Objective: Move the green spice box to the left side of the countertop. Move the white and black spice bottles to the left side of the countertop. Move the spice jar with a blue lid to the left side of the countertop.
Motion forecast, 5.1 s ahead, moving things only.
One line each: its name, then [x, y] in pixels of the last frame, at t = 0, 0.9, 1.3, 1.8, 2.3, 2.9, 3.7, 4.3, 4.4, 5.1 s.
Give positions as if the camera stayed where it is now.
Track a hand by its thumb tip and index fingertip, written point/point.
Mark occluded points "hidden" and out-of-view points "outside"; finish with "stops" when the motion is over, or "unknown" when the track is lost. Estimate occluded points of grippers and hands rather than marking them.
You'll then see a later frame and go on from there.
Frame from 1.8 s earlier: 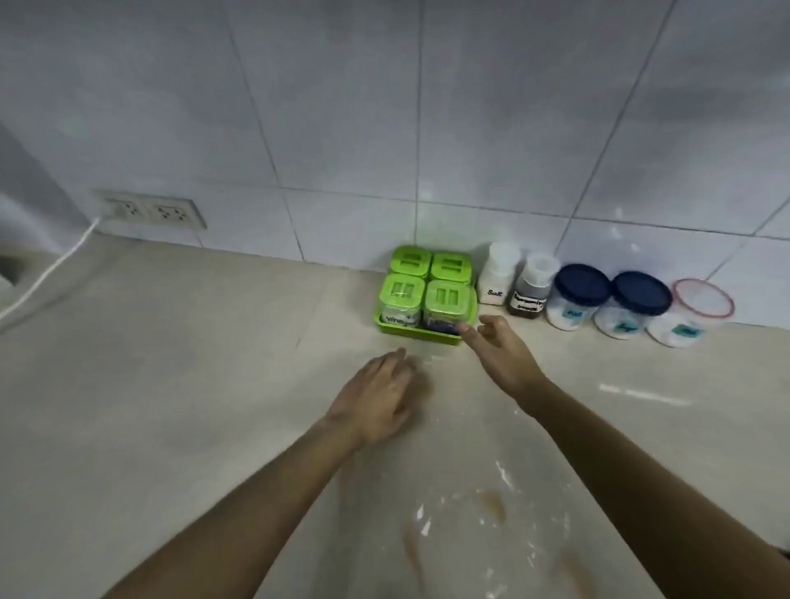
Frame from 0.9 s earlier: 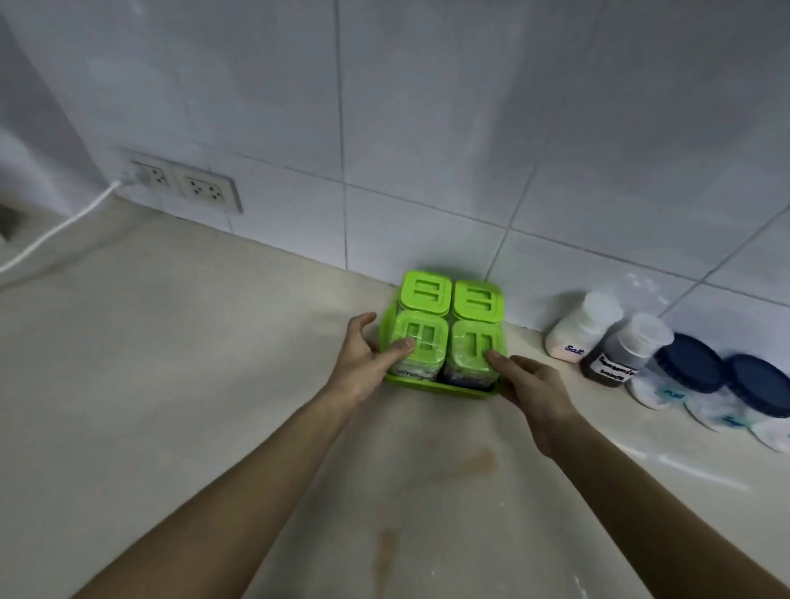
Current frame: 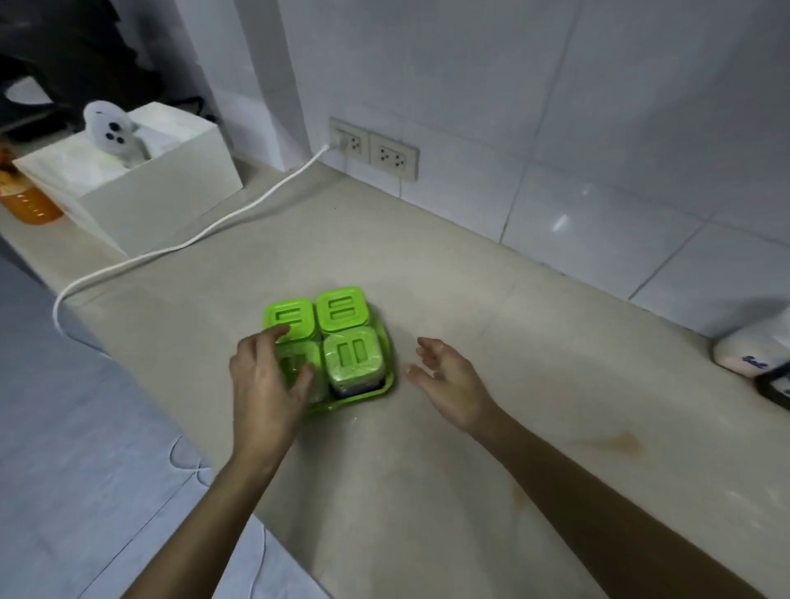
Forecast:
green four-container spice box: [330, 348] [319, 353] stops
white salt bottle: [754, 347] [756, 354] [667, 337] [413, 307] [405, 311] [399, 306] [392, 300] stops
black spice bottle with white cap: [778, 384] outside [754, 373] [476, 308] [447, 303] stops
spice jar with blue lid: outside outside outside outside outside outside outside [448, 354] [432, 350] [475, 355]
spice jar with blue lid: outside outside outside outside outside outside outside [512, 357] [486, 349] [527, 349]
left hand: [311, 364]/[289, 332] outside [712, 328]/[722, 289] [430, 295]/[435, 260] [426, 293]/[417, 259] outside outside [464, 375]/[432, 320] [452, 373]/[421, 322] [655, 505]/[642, 473]
right hand: [406, 368]/[420, 342] outside [771, 364]/[768, 318] [486, 300]/[483, 264] [466, 318]/[467, 264] outside outside [497, 378]/[514, 315] [478, 373]/[492, 313] [776, 516]/[783, 481]

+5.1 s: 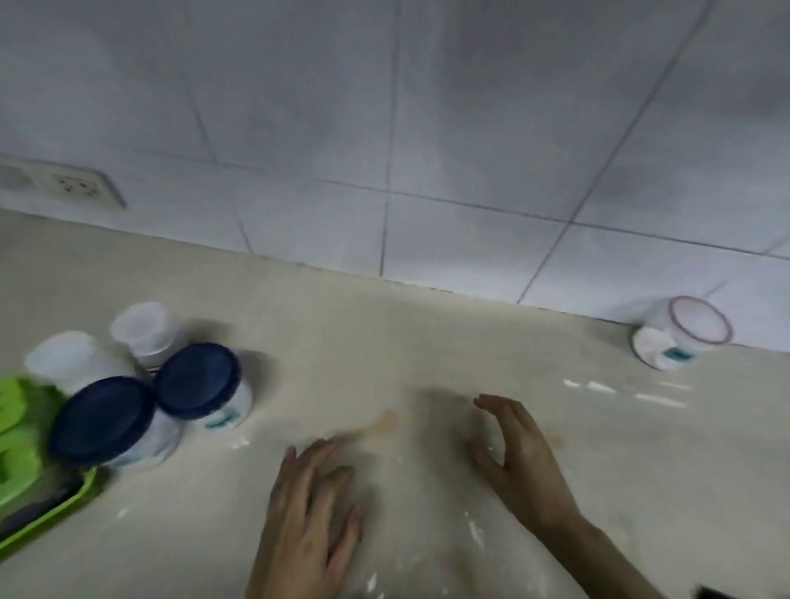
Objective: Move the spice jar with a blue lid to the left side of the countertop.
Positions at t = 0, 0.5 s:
left hand: [367, 494]/[361, 462] [608, 411]/[583, 391]
right hand: [478, 444]/[483, 407] [655, 345]/[695, 303]

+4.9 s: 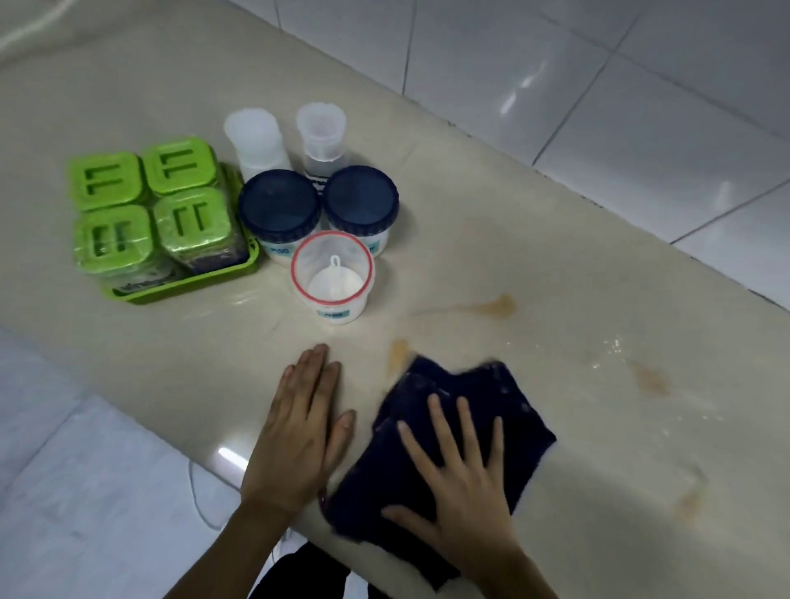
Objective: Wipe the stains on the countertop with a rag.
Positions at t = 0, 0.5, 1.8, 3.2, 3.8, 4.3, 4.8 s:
dark blue rag: [438, 459] [516, 379] [461, 372] [760, 429] [715, 363] [765, 495] [688, 534]
left hand: [348, 410]/[334, 362] [352, 411]/[332, 360] [357, 416]/[337, 358] [505, 478]/[491, 416] [505, 486]/[495, 417] [504, 483]/[491, 415] [502, 476]/[487, 419]
right hand: [384, 502]/[406, 419] [449, 401]/[473, 358] [413, 384]/[432, 340] [665, 388]/[692, 365] [635, 341]/[652, 320] [678, 472]/[683, 436] [605, 528]/[604, 478]

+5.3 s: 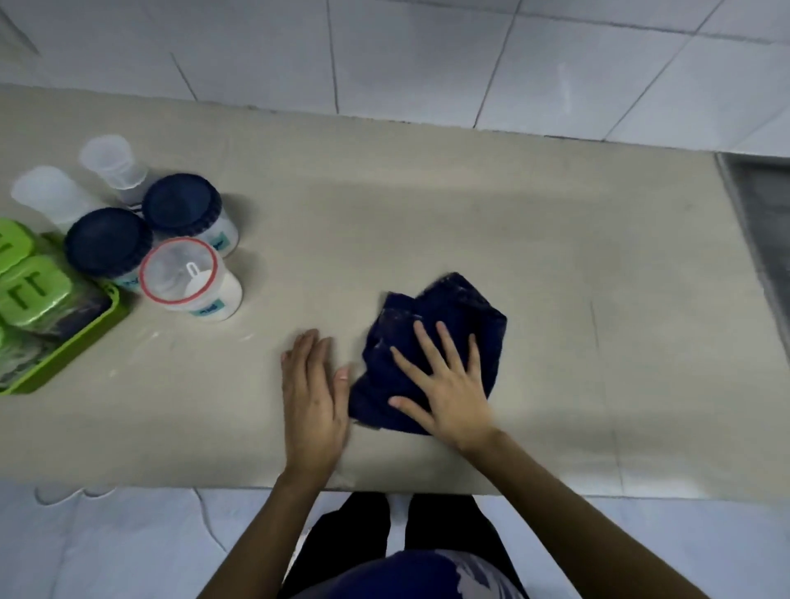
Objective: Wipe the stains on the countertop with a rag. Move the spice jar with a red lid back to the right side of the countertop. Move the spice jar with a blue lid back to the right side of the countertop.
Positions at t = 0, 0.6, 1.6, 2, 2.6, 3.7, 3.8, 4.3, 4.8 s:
spice jar with blue lid: [112, 248] [112, 248] [112, 248] [112, 248] [112, 248] [112, 248] [112, 248] [135, 243] [289, 252]
spice jar with blue lid: [191, 215] [191, 215] [191, 215] [191, 215] [191, 215] [191, 215] [191, 215] [197, 216] [385, 207]
spice jar with red-rimmed lid: [191, 279] [191, 279] [191, 279] [211, 274] [479, 226] [622, 147] stops
dark blue rag: [431, 356] [686, 421] [710, 402] hidden hidden hidden hidden hidden hidden
left hand: [343, 368]/[328, 341] [507, 394]/[488, 360] [298, 376]/[283, 361] [265, 374]/[249, 355] [421, 321]/[412, 295] [427, 307]/[421, 284] [381, 307]/[371, 281] [147, 249]/[74, 230] [318, 251]/[271, 206]
right hand: [398, 393]/[399, 347] [637, 426]/[630, 400] [343, 387]/[344, 338] [172, 319]/[172, 249] [463, 235]/[484, 193] [492, 298]/[485, 271] [444, 314]/[432, 296] [180, 246]/[172, 175] [381, 231]/[398, 169]

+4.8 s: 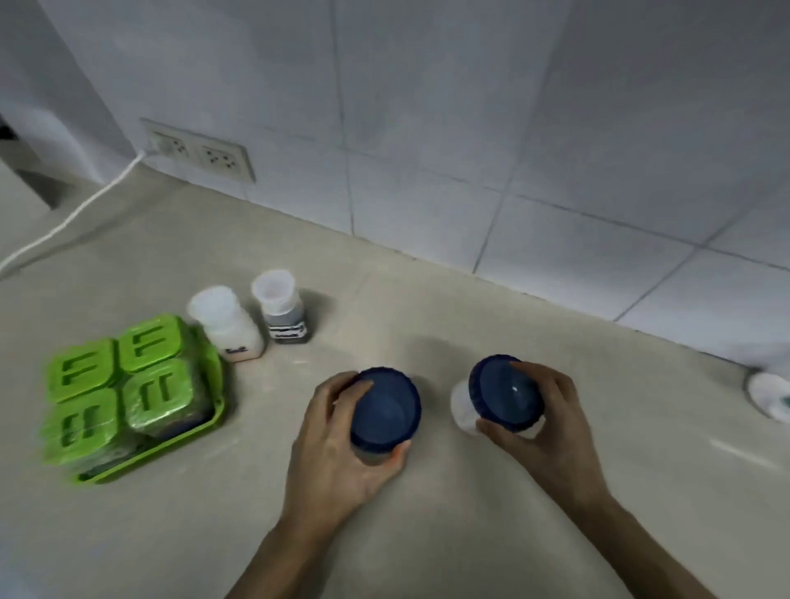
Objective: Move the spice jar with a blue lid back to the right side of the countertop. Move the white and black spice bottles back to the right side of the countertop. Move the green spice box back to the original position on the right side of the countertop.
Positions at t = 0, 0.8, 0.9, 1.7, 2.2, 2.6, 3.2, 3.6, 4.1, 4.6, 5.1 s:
green four-container spice box: [133, 398] [133, 398] [133, 398] [133, 398] [133, 398] [133, 398] [133, 398] [133, 398] [133, 398] [204, 370] [457, 329]
white salt bottle: [227, 324] [227, 324] [227, 324] [227, 324] [247, 336] [447, 353] [571, 309] stops
black spice bottle with white cap: [281, 308] [281, 308] [281, 308] [281, 308] [301, 328] [559, 343] [629, 320] stops
spice jar with blue lid: [383, 414] [629, 336] [629, 329] [650, 339] stops
spice jar with blue lid: [499, 396] [727, 355] [729, 357] hidden hidden [740, 360] stops
left hand: [422, 448]/[388, 383] [715, 357]/[675, 314] [719, 353]/[677, 307] [242, 364]/[229, 314] [253, 335]/[265, 293] [470, 349]/[486, 312] [604, 298]/[616, 266] [470, 394]/[474, 367] [41, 518]/[43, 512] [160, 407]/[132, 393] [417, 338]/[397, 317]
right hand: [493, 433]/[527, 370] [728, 365]/[759, 341] [732, 370]/[763, 338] [320, 377]/[319, 328] [314, 326]/[301, 294] [561, 335]/[557, 301] [629, 317]/[644, 277] [549, 406]/[555, 385] [195, 410]/[221, 380] [261, 381]/[289, 350] [498, 361]/[526, 354]

